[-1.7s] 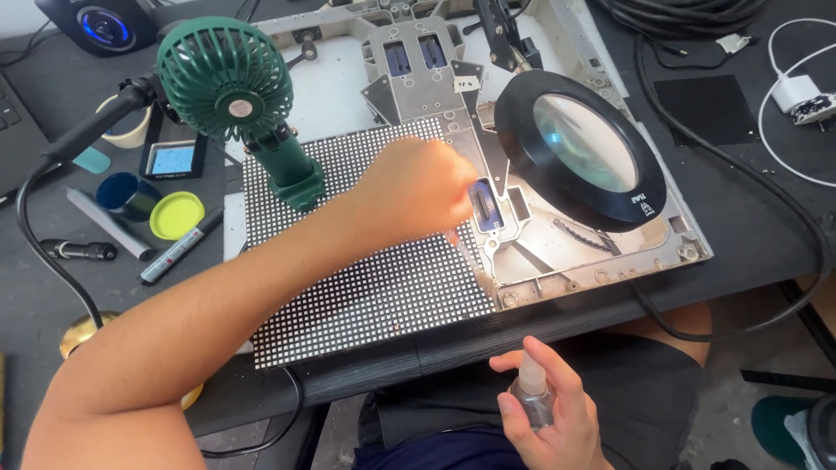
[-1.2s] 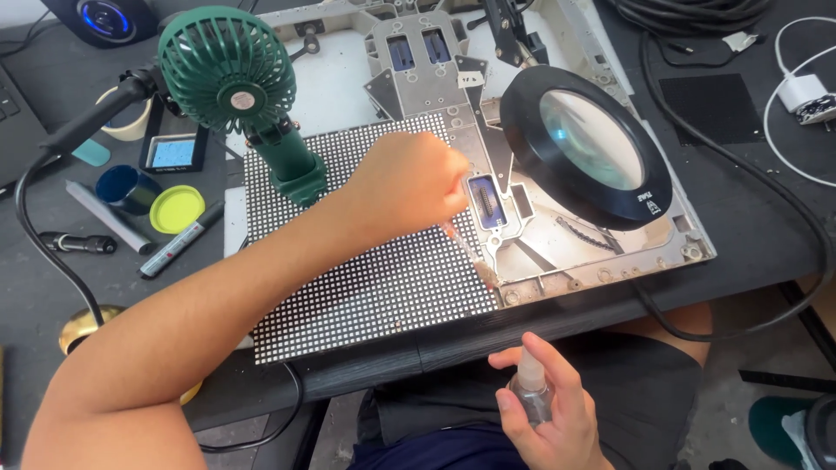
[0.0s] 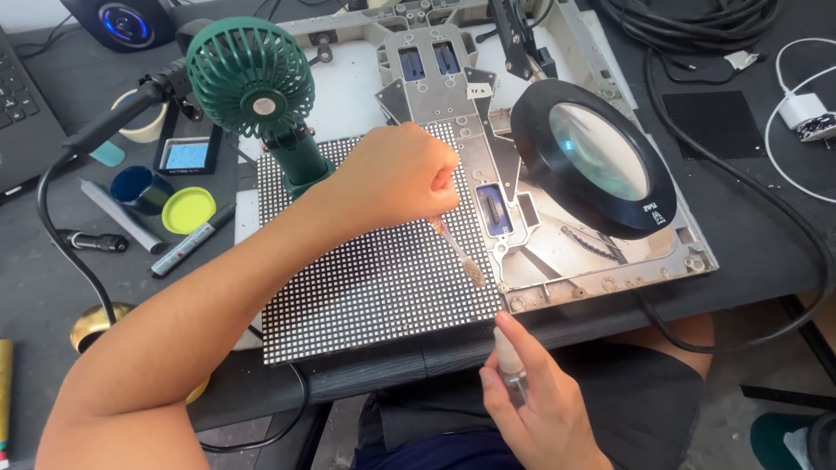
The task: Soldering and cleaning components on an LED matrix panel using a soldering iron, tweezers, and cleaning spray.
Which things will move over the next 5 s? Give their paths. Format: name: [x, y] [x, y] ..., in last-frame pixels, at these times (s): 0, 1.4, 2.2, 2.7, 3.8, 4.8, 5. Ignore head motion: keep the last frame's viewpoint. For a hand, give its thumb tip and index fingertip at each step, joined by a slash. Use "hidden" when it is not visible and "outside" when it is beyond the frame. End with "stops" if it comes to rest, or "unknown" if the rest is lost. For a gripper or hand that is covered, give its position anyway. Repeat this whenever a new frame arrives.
orange and clear toothbrush: [445, 235] [459, 267] [462, 272] [462, 277] [461, 272] [474, 262] [475, 270]
small clear spray bottle: [513, 371] [563, 399] [590, 405] [595, 408] stops
left hand: [429, 188]/[416, 188] [450, 210]/[433, 217] [451, 213]/[436, 220] [452, 217]/[438, 228] [451, 212]/[434, 223] [460, 202]/[441, 211] [468, 209]/[447, 221]
right hand: [490, 375]/[502, 319] [534, 400]/[559, 341] [558, 401]/[585, 349] [562, 403]/[590, 350] [560, 407]/[585, 352] stops

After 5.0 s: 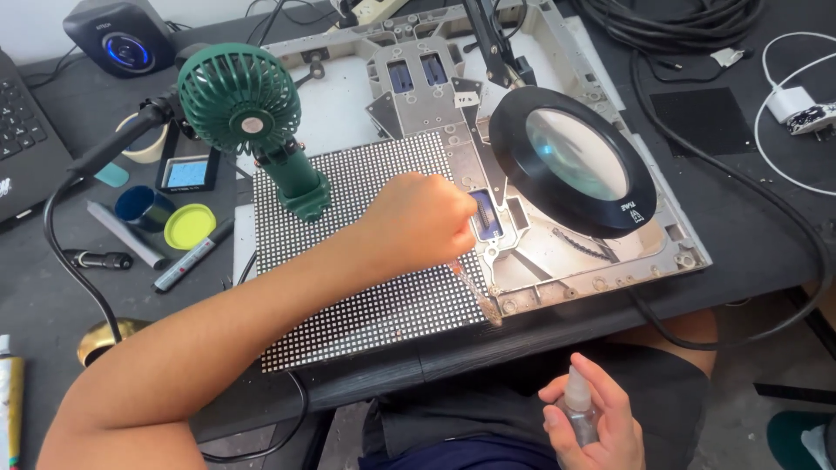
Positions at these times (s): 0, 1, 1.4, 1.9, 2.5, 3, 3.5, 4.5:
orange and clear toothbrush: [462, 275] [484, 335] [493, 362] [460, 341] [440, 346] stops
small clear spray bottle: [580, 411] [831, 234] [770, 213] [719, 202] [719, 202] hidden hidden hidden
right hand: [550, 411]/[576, 355] [825, 219]/outside [785, 217]/outside [536, 324]/[541, 298] [506, 301]/[519, 285] [494, 307]/[510, 290] stops

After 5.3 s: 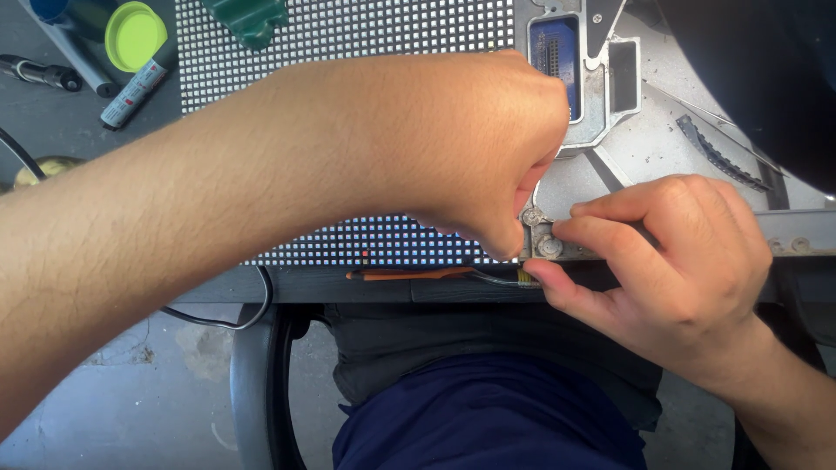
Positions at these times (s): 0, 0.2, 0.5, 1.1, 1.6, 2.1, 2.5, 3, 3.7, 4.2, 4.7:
left hand: [510, 245]/[480, 224] [499, 236]/[475, 225] [487, 227]/[459, 235] [504, 242]/[465, 222] [509, 240]/[471, 222] [508, 238]/[479, 227] [505, 244]/[476, 227] [505, 248]/[478, 230] [449, 228]/[458, 249] [464, 265]/[438, 266] [476, 247]/[457, 230]
right hand: [533, 249]/[572, 223] [530, 251]/[571, 222] [529, 253]/[570, 222] [529, 254]/[569, 224] [532, 256]/[571, 226] [534, 262]/[574, 228] [532, 261]/[572, 228] [534, 261]/[574, 230] [547, 263]/[587, 242] [538, 267]/[581, 242] [531, 262]/[570, 235]

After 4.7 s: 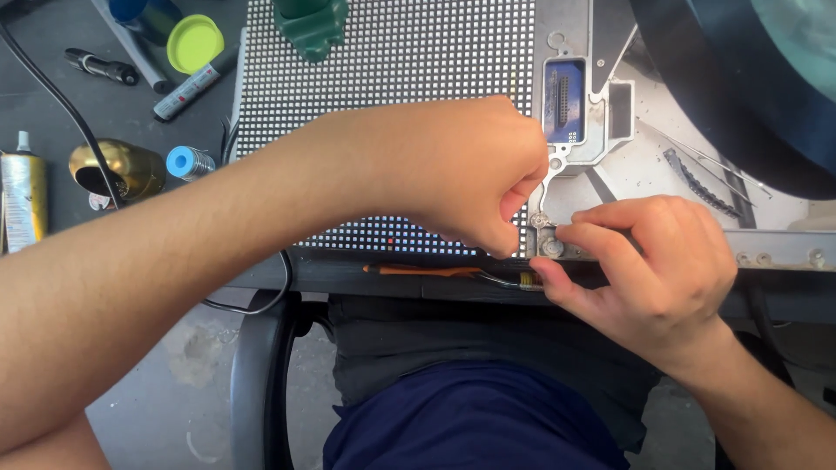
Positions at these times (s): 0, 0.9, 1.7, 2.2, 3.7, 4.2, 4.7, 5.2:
left hand: [494, 232]/[480, 216] [499, 234]/[483, 222] [509, 241]/[470, 234] [506, 237]/[483, 231] [351, 199]/[364, 212] [373, 269]/[317, 209] [398, 269]/[331, 181] [371, 245]/[339, 176]

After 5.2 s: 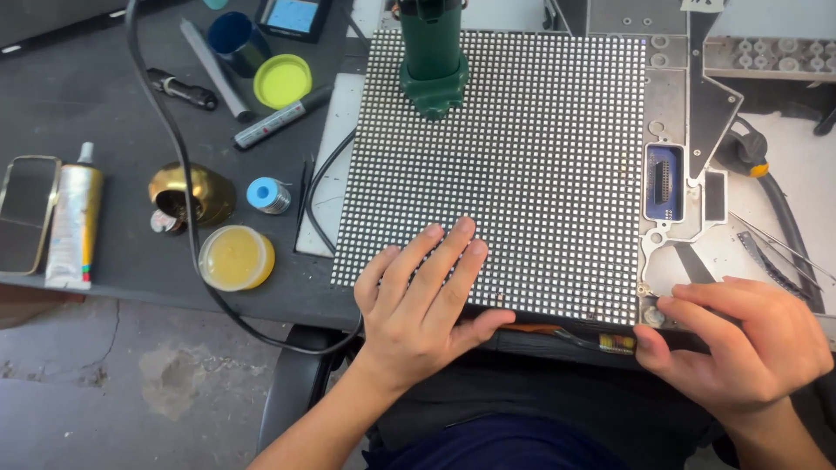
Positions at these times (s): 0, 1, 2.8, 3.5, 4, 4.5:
left hand: [513, 315]/[480, 246] [508, 293]/[494, 243] [526, 304]/[505, 255] [397, 399]/[389, 380] [435, 336]/[432, 355] [694, 469]/[611, 439]
right hand: [641, 327]/[670, 299] [644, 318]/[669, 290] [662, 321]/[688, 293] [643, 332]/[669, 307] outside outside

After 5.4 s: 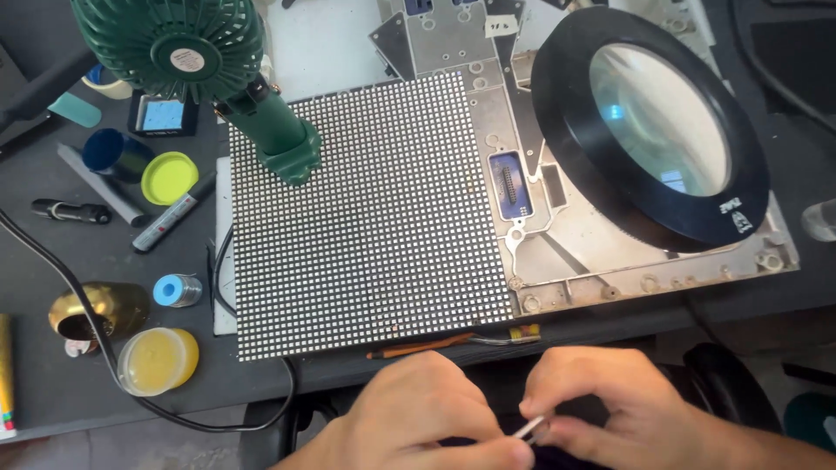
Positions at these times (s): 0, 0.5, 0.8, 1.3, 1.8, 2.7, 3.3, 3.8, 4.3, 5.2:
curved metal tweezers: [526, 430] [409, 362] [468, 336] [474, 328] [473, 329] [469, 327] [414, 308] [432, 306] stops
left hand: [513, 454]/[506, 451] [484, 354]/[461, 309] [495, 324]/[470, 316] [504, 313]/[471, 310] [506, 314]/[471, 312] [503, 312]/[468, 311] [462, 294]/[468, 272] [460, 298]/[460, 272] stops
right hand: [547, 437]/[527, 418] [548, 283]/[554, 269] [546, 278]/[552, 264] [550, 286]/[552, 266] [546, 283]/[551, 266] [543, 280]/[549, 267] [543, 284]/[547, 270] [536, 287]/[543, 274] [530, 288]/[535, 278] [529, 287]/[539, 279]

